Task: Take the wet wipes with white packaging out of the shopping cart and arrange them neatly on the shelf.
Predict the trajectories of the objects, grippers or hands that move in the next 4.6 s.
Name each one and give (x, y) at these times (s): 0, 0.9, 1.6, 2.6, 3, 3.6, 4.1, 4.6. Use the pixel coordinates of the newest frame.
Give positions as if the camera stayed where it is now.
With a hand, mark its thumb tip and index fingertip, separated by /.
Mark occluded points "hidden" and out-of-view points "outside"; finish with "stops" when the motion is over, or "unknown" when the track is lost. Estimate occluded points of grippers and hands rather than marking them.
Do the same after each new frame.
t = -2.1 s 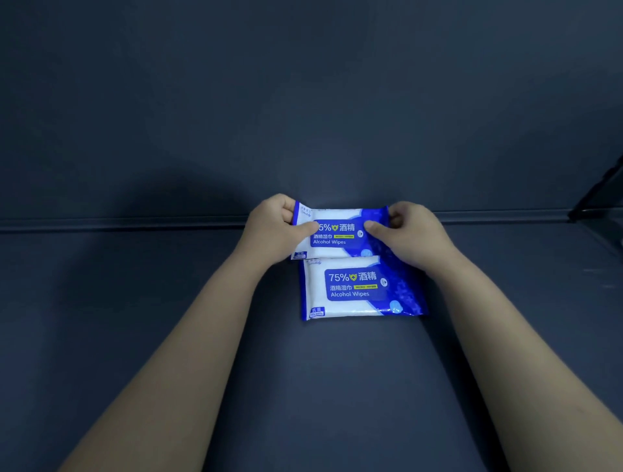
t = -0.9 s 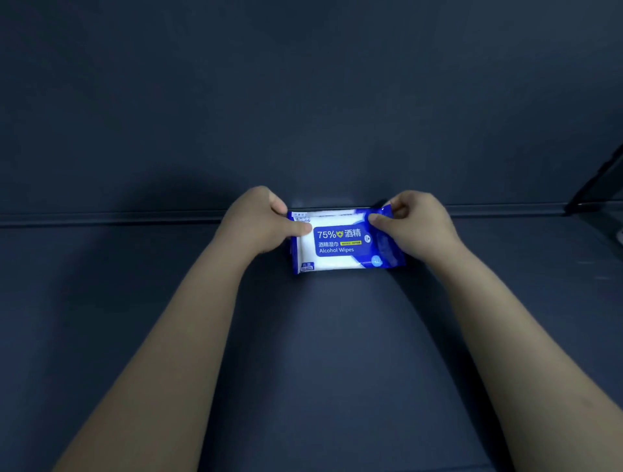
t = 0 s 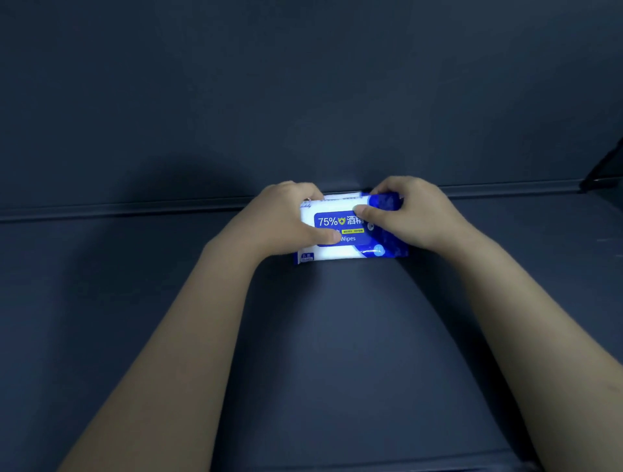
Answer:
white and blue wipes pack: (349, 229) (347, 216) stops
left hand: (341, 235)/(328, 207) (477, 212)/(444, 163) unknown
right hand: (356, 205)/(370, 198) (470, 192)/(495, 152) unknown

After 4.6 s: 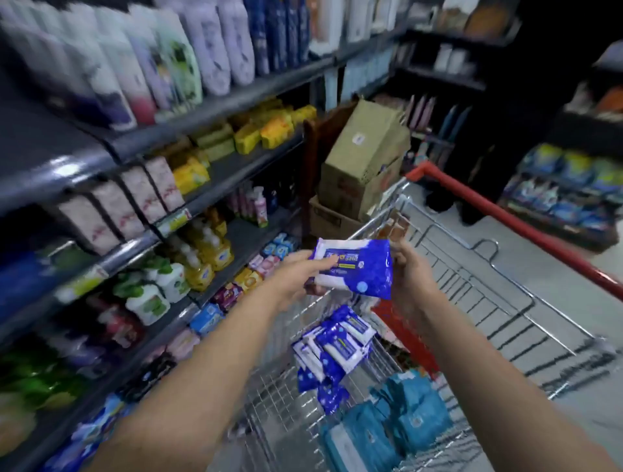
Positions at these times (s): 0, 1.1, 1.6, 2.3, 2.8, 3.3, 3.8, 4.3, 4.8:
white and blue wipes pack: (352, 267) outside outside outside outside stops
left hand: (336, 262)/(335, 264) outside outside outside outside (163, 359)/(183, 287) (360, 346)/(354, 326) (339, 345)/(325, 336) (329, 342)/(317, 342)
right hand: (382, 245)/(373, 258) outside outside outside outside (217, 413)/(278, 352) (388, 361)/(397, 346) (349, 345)/(359, 349) (348, 352)/(349, 353)

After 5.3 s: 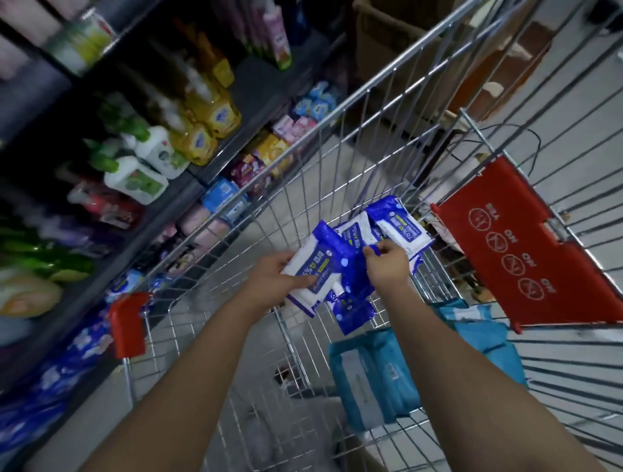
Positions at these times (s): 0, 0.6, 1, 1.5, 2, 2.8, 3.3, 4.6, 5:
white and blue wipes pack: (316, 267) outside hidden hidden outside outside stops
white and blue wipes pack: (358, 268) outside hidden hidden outside outside outside stops
left hand: (315, 282)/(309, 263) outside unknown
right hand: (367, 247)/(371, 253) outside unknown

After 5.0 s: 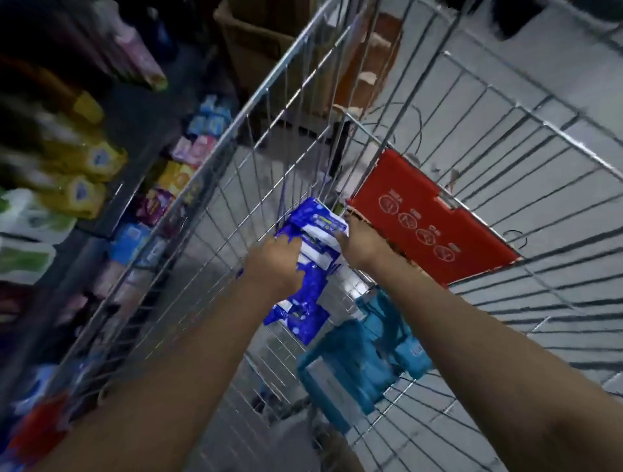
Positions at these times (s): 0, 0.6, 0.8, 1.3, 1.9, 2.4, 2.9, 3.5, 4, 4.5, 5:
left hand: (303, 269)/(294, 246) (311, 242)/(299, 235) (293, 240)/(287, 225) unknown
right hand: (336, 231)/(349, 220) (307, 247)/(324, 236) (306, 259)/(305, 236) unknown

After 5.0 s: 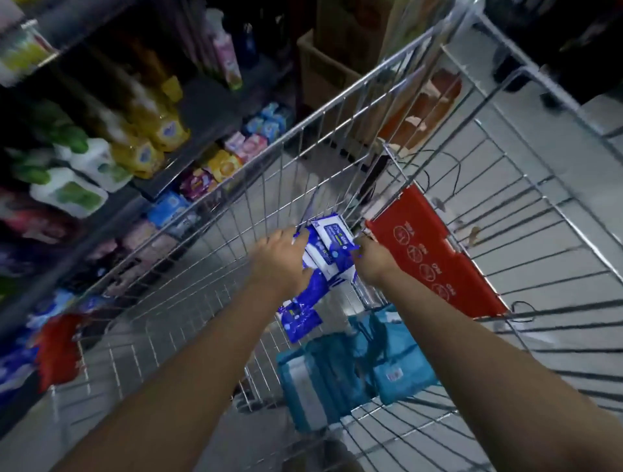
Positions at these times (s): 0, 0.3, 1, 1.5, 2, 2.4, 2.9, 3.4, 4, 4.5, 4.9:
white and blue wipes pack: hidden hidden (322, 272) (75, 333) hidden hidden hidden hidden hidden hidden hidden
white and blue wipes pack: (333, 237) (336, 237) (350, 246) (219, 290) hidden hidden hidden hidden hidden hidden hidden
left hand: (312, 262)/(305, 225) (323, 250)/(308, 239) (304, 268)/(298, 252) (46, 323)/(94, 259) unknown
right hand: (353, 254)/(356, 246) (338, 244)/(362, 245) (347, 260)/(358, 251) (242, 284)/(216, 253) unknown

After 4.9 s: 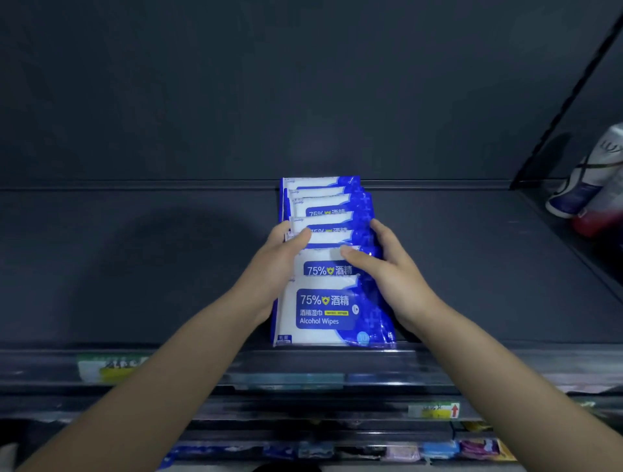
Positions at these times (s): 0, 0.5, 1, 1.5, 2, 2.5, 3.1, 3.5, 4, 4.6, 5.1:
left hand: (311, 230)/(312, 222) (317, 204)/(291, 196) (308, 189)/(301, 189) (312, 198)/(297, 188) (312, 203)/(298, 193) (332, 230)/(312, 194) outside unknown
right hand: (337, 251)/(359, 218) (347, 190)/(365, 189) (343, 160)/(335, 188) (335, 165)/(333, 186) (340, 172)/(341, 173) (358, 215)/(390, 178) outside unknown

